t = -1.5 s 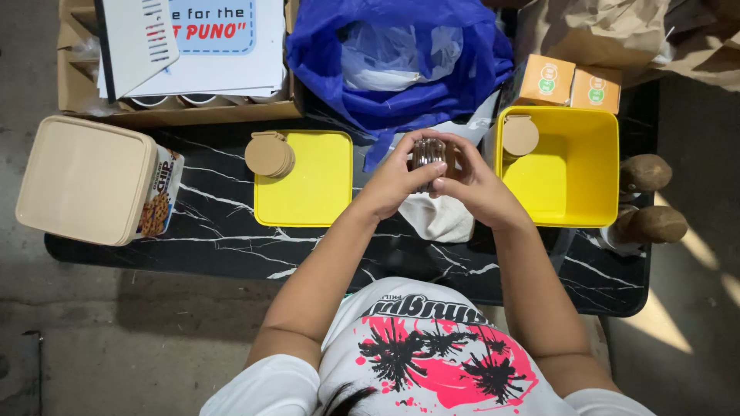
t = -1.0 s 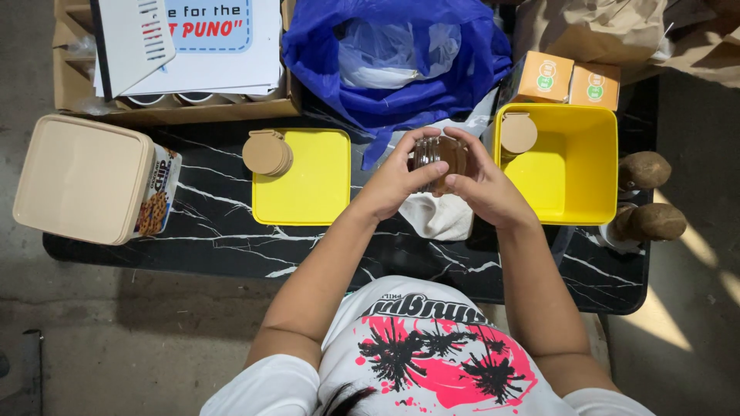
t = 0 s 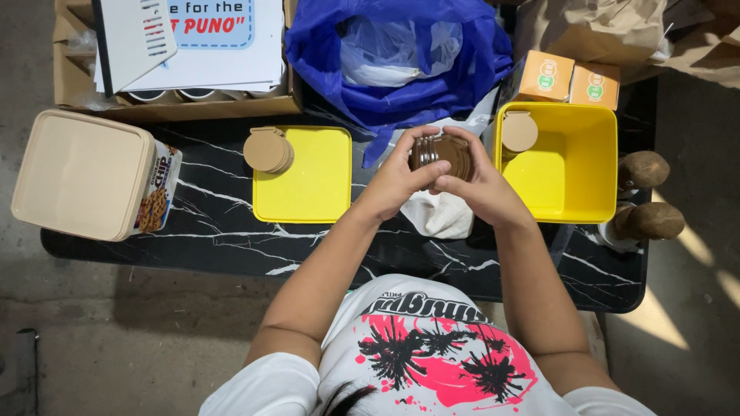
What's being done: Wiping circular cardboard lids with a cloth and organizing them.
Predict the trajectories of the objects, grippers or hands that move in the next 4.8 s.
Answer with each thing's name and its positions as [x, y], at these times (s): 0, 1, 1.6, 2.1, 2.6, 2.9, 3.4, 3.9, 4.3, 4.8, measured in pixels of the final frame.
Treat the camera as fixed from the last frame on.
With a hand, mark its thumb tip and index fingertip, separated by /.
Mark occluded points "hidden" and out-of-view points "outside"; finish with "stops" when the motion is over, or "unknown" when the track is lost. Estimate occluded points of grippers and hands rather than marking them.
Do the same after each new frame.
stack of round cardboard lids: [442, 158] [443, 157] [443, 157] [440, 158] [439, 154] [435, 154] [436, 154] [437, 155] [448, 139] [423, 150]
left hand: [445, 166]/[438, 134] [443, 165]/[440, 132] [439, 163]/[438, 131] [440, 163]/[439, 132] [406, 127]/[431, 127] [406, 128]/[429, 126] [413, 134]/[429, 125] [408, 134]/[421, 127] [425, 143]/[405, 117] [418, 157]/[419, 117]
right hand: [439, 182]/[443, 131] [444, 170]/[444, 131] [439, 174]/[445, 132] [432, 184]/[442, 132] [433, 168]/[443, 127] [421, 173]/[436, 128] [430, 166]/[439, 128] [453, 156]/[448, 130] [434, 153]/[457, 115] [433, 159]/[450, 126]

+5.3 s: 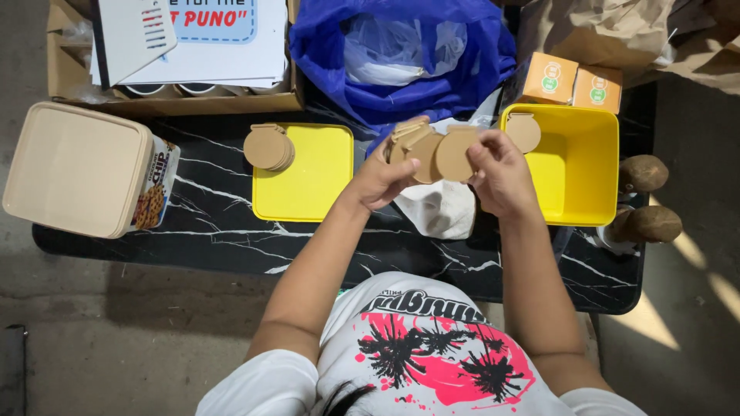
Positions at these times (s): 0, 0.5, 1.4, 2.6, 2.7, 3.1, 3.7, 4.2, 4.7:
left hand: [417, 165]/[425, 121] [418, 148]/[421, 116] [422, 147]/[416, 110] [439, 158]/[432, 111] [430, 149]/[427, 110] [425, 157]/[430, 120] [427, 155]/[432, 121] [427, 155]/[429, 124] [420, 148]/[424, 114]
right hand: [475, 144]/[474, 141] [463, 146]/[457, 137] [459, 143]/[455, 125] [470, 147]/[456, 129] [474, 145]/[456, 127] [460, 153]/[461, 130] [464, 152]/[458, 133] [459, 155]/[452, 134] [456, 161]/[440, 141]

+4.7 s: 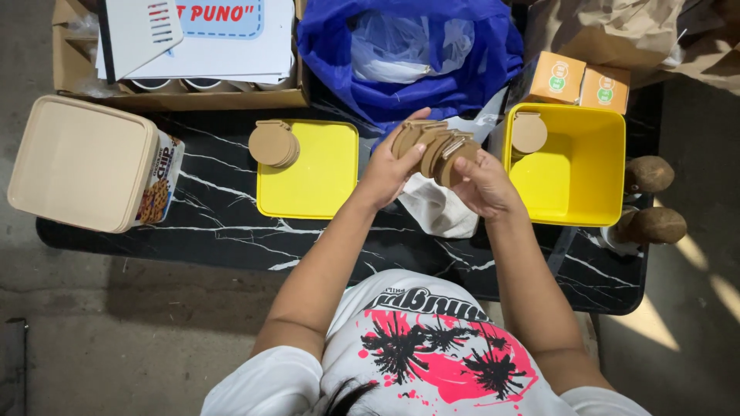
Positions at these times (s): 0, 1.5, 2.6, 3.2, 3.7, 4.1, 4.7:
stack of round cardboard lids: [436, 151] [335, 142] [347, 140] [353, 150] [373, 160] [540, 142] [635, 152]
left hand: [425, 146]/[428, 112] [343, 153]/[333, 136] [358, 165]/[346, 135] [358, 172]/[353, 143] [365, 174]/[352, 157] [479, 166]/[463, 140] [545, 197]/[537, 187]
right hand: [461, 159]/[444, 139] [363, 168]/[359, 132] [370, 164]/[376, 129] [376, 153]/[371, 143] [382, 170]/[381, 150] [500, 172]/[495, 152] [577, 174]/[578, 154]

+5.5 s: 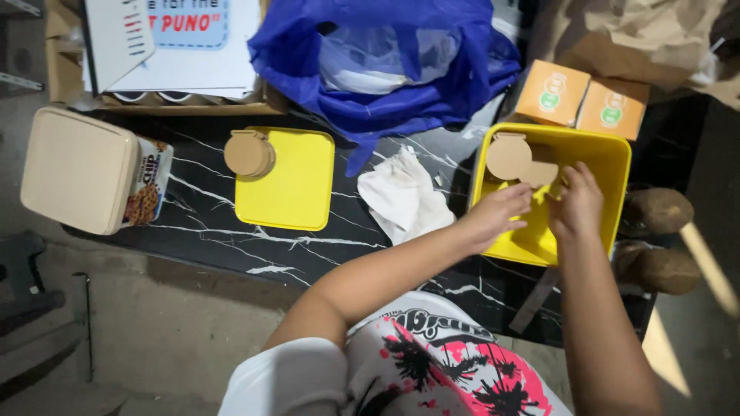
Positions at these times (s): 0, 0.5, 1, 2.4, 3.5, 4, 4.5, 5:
white cloth: [404, 198] [404, 198] [404, 198] [404, 198] [457, 100] [434, 116] stops
taped stack of round cardboard lids: hidden hidden hidden hidden [359, 198] [386, 169] [396, 170] [401, 170]
yellow and black utility knife: hidden hidden hidden hidden [433, 180] [432, 164] [421, 191] [410, 194]
blue fabric bag: [384, 67] [379, 49] [376, 36] [347, 21] [277, 128] stops
translucent white plastic bag: [385, 60] [385, 60] [387, 43] [373, 51] [330, 91] stops
left hand: [526, 199]/[532, 188] [394, 98]/[386, 66] [389, 59]/[390, 58] [379, 42]/[380, 18] [368, 214]/[341, 178] [394, 188]/[369, 155] [404, 191]/[378, 156] [408, 191]/[382, 151]
right hand: [568, 171]/[576, 158] [436, 190]/[431, 171] [395, 65]/[390, 57] [404, 12]/[407, 1] [508, 107]/[501, 82] [433, 186]/[450, 170] [429, 212]/[440, 182] [423, 215]/[420, 179]

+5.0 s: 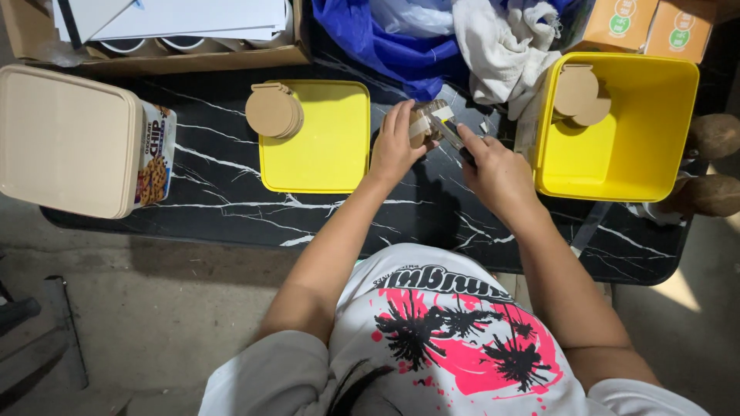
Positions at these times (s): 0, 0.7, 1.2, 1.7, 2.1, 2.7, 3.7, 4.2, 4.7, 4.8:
taped stack of round cardboard lids: [429, 121] [420, 115] [422, 117] [421, 120] [420, 118] [423, 119] [420, 109] stops
yellow and black utility knife: [456, 141] [472, 126] [454, 120] [451, 120] [449, 119] [457, 119] [469, 122] [441, 115] stops
left hand: [434, 144]/[411, 101] [430, 135]/[411, 86] [435, 140]/[412, 94] [432, 139]/[412, 94] [432, 138]/[413, 93] [431, 140]/[414, 92] [427, 123]/[410, 84] [434, 131]/[410, 86] stops
right hand: [465, 164]/[462, 125] [477, 151]/[480, 112] [462, 145]/[464, 109] [461, 146]/[461, 111] [459, 145]/[460, 109] [471, 145]/[474, 108] [472, 151]/[478, 117] [455, 143]/[458, 107] stops

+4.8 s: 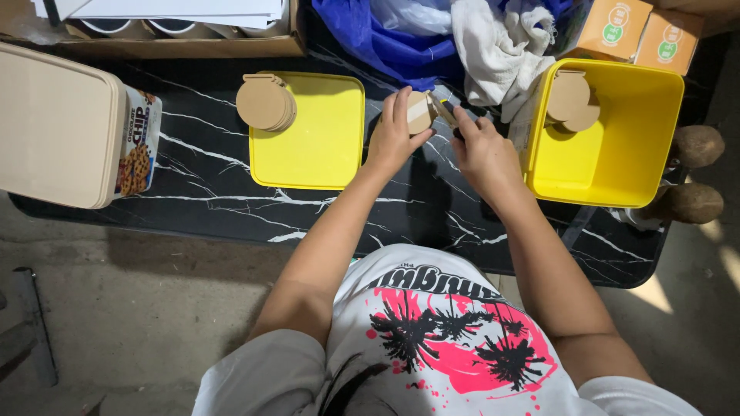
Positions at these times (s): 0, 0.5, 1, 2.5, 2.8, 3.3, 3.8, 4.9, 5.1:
taped stack of round cardboard lids: [417, 112] [417, 112] [418, 107] [419, 113] [398, 111] [394, 120] [404, 128] [400, 144] [394, 151]
yellow and black utility knife: [447, 117] [440, 119] [460, 126] [515, 130] [490, 124] [516, 140] [516, 140] hidden hidden
left hand: [431, 132]/[408, 86] [431, 132]/[408, 88] [431, 130]/[406, 82] [419, 134]/[398, 87] [404, 123]/[396, 91] [388, 114]/[396, 102] [395, 117]/[400, 107] [413, 138]/[404, 125] [403, 143]/[401, 130]
right hand: [454, 141]/[459, 107] [452, 141]/[455, 107] [468, 151]/[469, 116] [482, 155]/[494, 128] [468, 140]/[481, 125] [423, 145]/[438, 103] [428, 148]/[434, 110] [433, 144]/[434, 108] [432, 143]/[435, 102]

